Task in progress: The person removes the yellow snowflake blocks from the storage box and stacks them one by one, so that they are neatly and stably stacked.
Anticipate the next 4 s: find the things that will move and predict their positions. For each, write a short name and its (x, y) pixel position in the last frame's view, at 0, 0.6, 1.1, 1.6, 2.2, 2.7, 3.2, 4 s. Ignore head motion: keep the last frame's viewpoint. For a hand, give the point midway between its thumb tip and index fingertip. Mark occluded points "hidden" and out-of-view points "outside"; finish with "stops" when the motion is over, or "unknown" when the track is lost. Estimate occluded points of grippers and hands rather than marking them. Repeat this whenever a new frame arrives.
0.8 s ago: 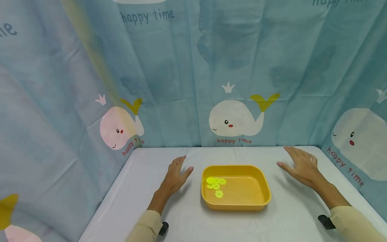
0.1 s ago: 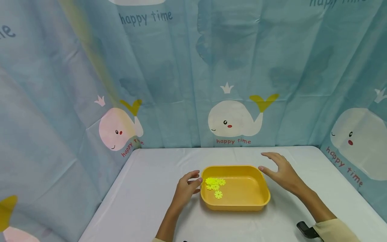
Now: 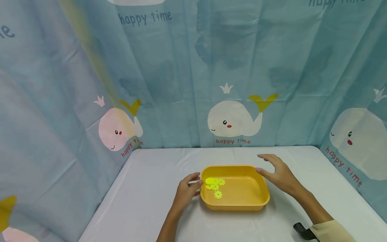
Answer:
right hand: (255, 164) (234, 178) (220, 186) (213, 192) (213, 196) stops

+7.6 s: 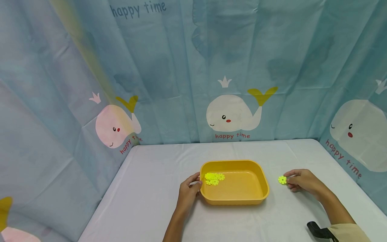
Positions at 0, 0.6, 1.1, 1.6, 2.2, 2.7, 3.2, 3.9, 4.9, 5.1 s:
right hand: (284, 180) (286, 180) (279, 170) (263, 164) (241, 166) (228, 170) (218, 174) (214, 178) (219, 184) (219, 186)

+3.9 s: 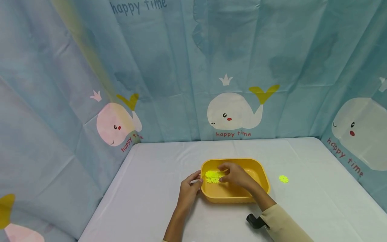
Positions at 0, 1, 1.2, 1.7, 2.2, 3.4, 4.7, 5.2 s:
yellow snowflake block: (221, 175) (223, 180) (223, 181) (224, 181) (224, 182) (237, 171) (280, 170) (284, 175)
right hand: (215, 176) (219, 183) (220, 184) (220, 185) (221, 185) (235, 172) (281, 170) (286, 174)

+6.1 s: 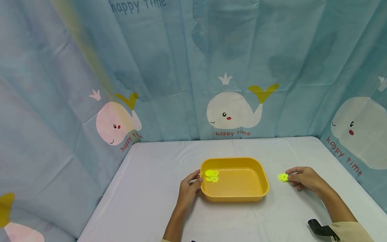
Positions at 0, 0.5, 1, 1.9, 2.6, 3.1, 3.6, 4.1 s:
right hand: (286, 177) (286, 178) (286, 177) (270, 162) (246, 163) (230, 168) (219, 171) (213, 175)

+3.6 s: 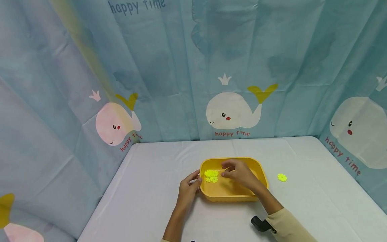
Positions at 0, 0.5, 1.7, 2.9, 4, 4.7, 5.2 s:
yellow snowflake block: (215, 173) (215, 173) (214, 176) (215, 180) (216, 182) (219, 179) (231, 173)
right hand: (218, 171) (212, 175) (211, 179) (213, 183) (214, 183) (218, 179) (230, 171)

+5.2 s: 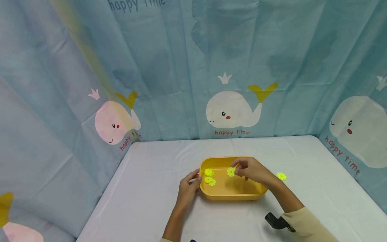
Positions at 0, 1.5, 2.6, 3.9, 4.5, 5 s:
yellow snowflake block: (231, 172) (278, 167) (283, 175) (281, 175) (281, 175) hidden
right hand: (230, 171) (280, 167) (285, 174) (285, 171) (272, 161) (257, 161)

